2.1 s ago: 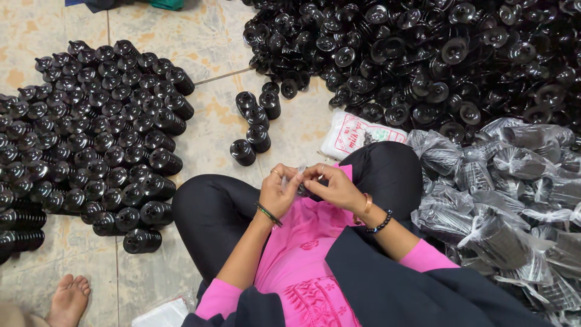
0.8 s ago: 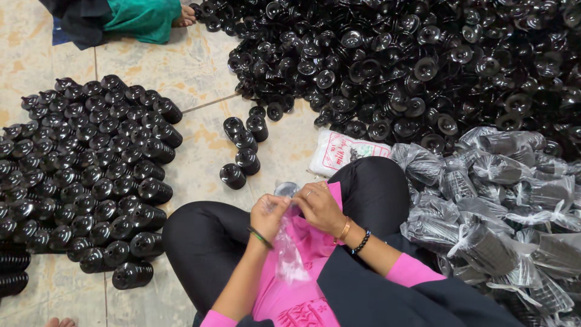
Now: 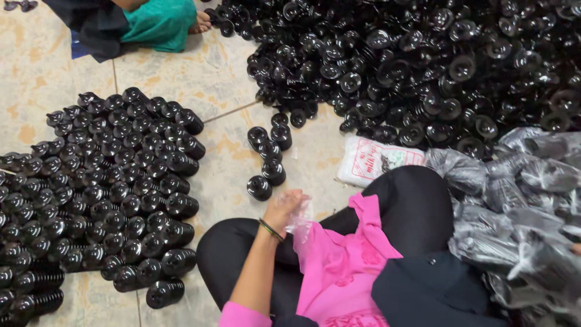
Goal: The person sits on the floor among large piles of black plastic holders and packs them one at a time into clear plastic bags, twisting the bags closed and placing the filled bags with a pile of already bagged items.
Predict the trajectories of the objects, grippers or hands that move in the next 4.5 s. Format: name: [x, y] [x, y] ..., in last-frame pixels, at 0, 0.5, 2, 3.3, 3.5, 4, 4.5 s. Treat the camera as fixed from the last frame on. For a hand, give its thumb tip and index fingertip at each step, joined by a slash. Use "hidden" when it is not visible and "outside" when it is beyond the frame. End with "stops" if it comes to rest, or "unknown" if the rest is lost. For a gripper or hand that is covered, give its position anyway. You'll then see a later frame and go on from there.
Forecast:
clear plastic bag: [301, 223] [309, 225] [333, 245] [316, 189] [317, 185] [321, 190] [327, 217]
stack of black plastic holders: [281, 136] [280, 134] [321, 190] [315, 188] [316, 183] [323, 190] [330, 222]
left hand: [297, 193]/[301, 192] [288, 190]/[293, 189] [307, 208]/[320, 213] [301, 184]/[299, 186] [296, 171]/[295, 174] [300, 199]/[299, 196] [319, 194]/[319, 202]
right hand: [519, 246]/[528, 249] [279, 141]/[270, 118] [337, 195]/[338, 204] [322, 186]/[321, 184] [322, 181]/[324, 172] [346, 185]/[343, 183] [337, 218]/[336, 212]

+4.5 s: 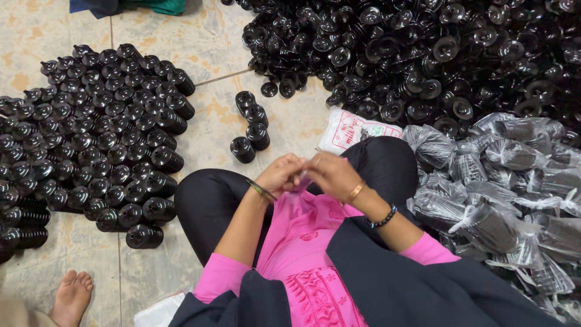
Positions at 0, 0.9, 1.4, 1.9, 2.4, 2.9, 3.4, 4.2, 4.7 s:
clear plastic bag: [302, 178] [299, 174] [302, 177] [301, 171] [297, 171] [307, 187] [302, 183] [303, 186] [329, 169]
stack of black plastic holders: [304, 182] [301, 172] [302, 176] [302, 172] [297, 172] [309, 192] [304, 190] [305, 188] [329, 169]
left hand: [297, 157]/[297, 165] [300, 177]/[294, 181] [305, 182]/[300, 182] [297, 170]/[290, 175] [288, 169]/[285, 178] [308, 184]/[304, 186] [301, 185]/[297, 187] [297, 179]/[291, 182] [301, 168]/[293, 165]
right hand: [310, 177]/[310, 172] [306, 180]/[310, 179] [310, 180]/[310, 179] [305, 178]/[305, 167] [308, 177]/[314, 174] [314, 178]/[315, 176] [308, 189]/[310, 185] [307, 184]/[306, 180] [354, 163]/[349, 161]

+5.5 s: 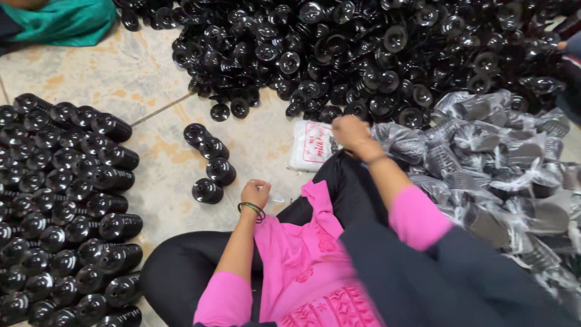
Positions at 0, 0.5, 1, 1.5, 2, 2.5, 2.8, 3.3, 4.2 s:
printed packet of plastic bags: [327, 145] [327, 140] [327, 139] [321, 141] [326, 144] [320, 142] [316, 140] [319, 137] hidden
bunch of clear plastic bags: hidden hidden hidden hidden hidden hidden hidden [293, 132] [315, 131]
left hand: [272, 180]/[266, 182] [282, 182]/[277, 184] [279, 186]/[274, 187] [315, 174]/[294, 139] [314, 174]/[293, 143] [318, 171]/[296, 132] [313, 170]/[292, 131] [306, 171]/[302, 145] [299, 169]/[287, 157]
right hand: [334, 131]/[333, 131] [324, 136]/[325, 135] [315, 136]/[321, 134] [314, 136]/[316, 139] [317, 137]/[318, 139] [307, 139]/[309, 131] [298, 142]/[298, 136] [300, 117]/[304, 113] [346, 104]/[335, 100]

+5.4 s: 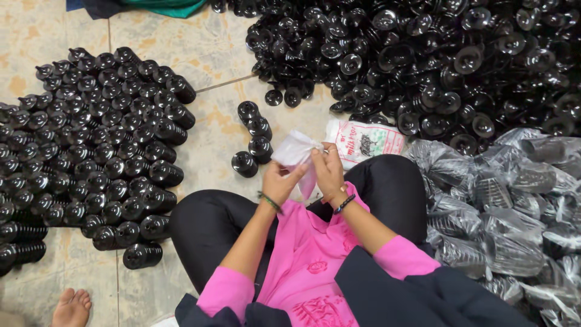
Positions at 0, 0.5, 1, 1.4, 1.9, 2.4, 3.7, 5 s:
stack of black plastic holders: [249, 113] [249, 113] [249, 113] [249, 113] [280, 131] [293, 148] stops
bunch of clear plastic bags: [298, 159] [294, 171] [266, 157] [200, 153] [219, 151] [224, 150] [235, 150] [299, 184]
left hand: [300, 166]/[293, 158] [296, 162]/[299, 158] [254, 153]/[256, 145] [193, 154]/[197, 146] [210, 151]/[212, 143] [213, 147]/[214, 140] [227, 145]/[226, 134] [282, 167]/[287, 168]
right hand: [316, 152]/[318, 148] [307, 160]/[307, 150] [324, 142]/[320, 141] [266, 110]/[276, 106] [270, 131]/[269, 126] [276, 140]/[289, 129] [312, 187]/[314, 187] [306, 168]/[303, 168]

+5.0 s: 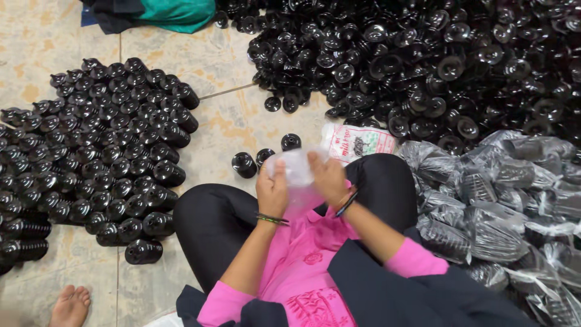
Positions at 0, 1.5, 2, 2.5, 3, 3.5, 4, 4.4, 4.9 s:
stack of black plastic holders: [289, 164] [289, 164] [289, 164] [289, 164] [289, 164] [295, 174] [298, 174] [302, 157] [303, 182]
bunch of clear plastic bags: [296, 180] [303, 211] [302, 219] [261, 261] [290, 199] [298, 205] [301, 205] [301, 195] [254, 225]
clear plastic bag: hidden hidden hidden [314, 230] [300, 166] [296, 177] [299, 176] [304, 160] [305, 184]
left hand: [279, 163]/[284, 166] [296, 176]/[291, 173] [296, 186]/[296, 186] [283, 216]/[281, 224] [280, 160]/[282, 163] [291, 176]/[286, 173] [289, 172]/[283, 174] [284, 152]/[288, 153] [285, 191]/[280, 190]
right hand: [302, 165]/[300, 166] [309, 173]/[308, 174] [305, 181]/[306, 187] [318, 199]/[316, 203] [292, 153]/[295, 157] [299, 177]/[304, 175] [296, 174]/[302, 171] [300, 169]/[302, 166] [339, 188]/[344, 186]

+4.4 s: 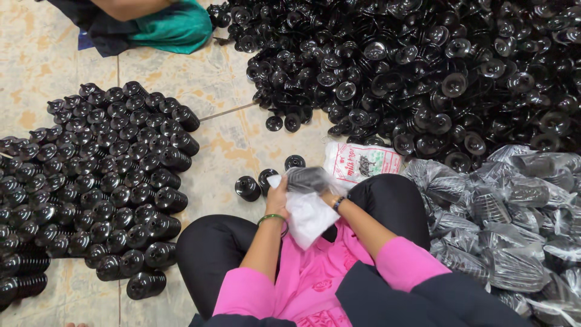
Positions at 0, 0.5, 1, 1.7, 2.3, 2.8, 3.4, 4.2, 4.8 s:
stack of black plastic holders: [307, 180] [311, 213] [315, 216] [320, 233] [312, 222] [306, 214] [307, 216] [319, 233] [313, 220]
bunch of clear plastic bags: [307, 216] [261, 256] [294, 268] [298, 271] [297, 269] [304, 267] [295, 263] [303, 264] [305, 259]
clear plastic bag: [308, 180] [312, 210] [313, 212] [318, 224] [315, 221] [305, 211] [307, 213] [318, 227] [312, 214]
left hand: [287, 173]/[292, 174] [291, 219]/[287, 217] [311, 209]/[313, 216] [311, 217]/[305, 220] [308, 228]/[308, 221] [304, 217]/[302, 216] [296, 212]/[296, 214] [314, 223]/[311, 222] [309, 216]/[304, 216]
right hand: [305, 190]/[307, 185] [347, 213]/[352, 210] [322, 229]/[321, 225] [315, 221]/[318, 215] [315, 221]/[318, 220] [309, 223]/[308, 216] [319, 220]/[323, 217] [321, 226]/[315, 215] [317, 226]/[315, 221]

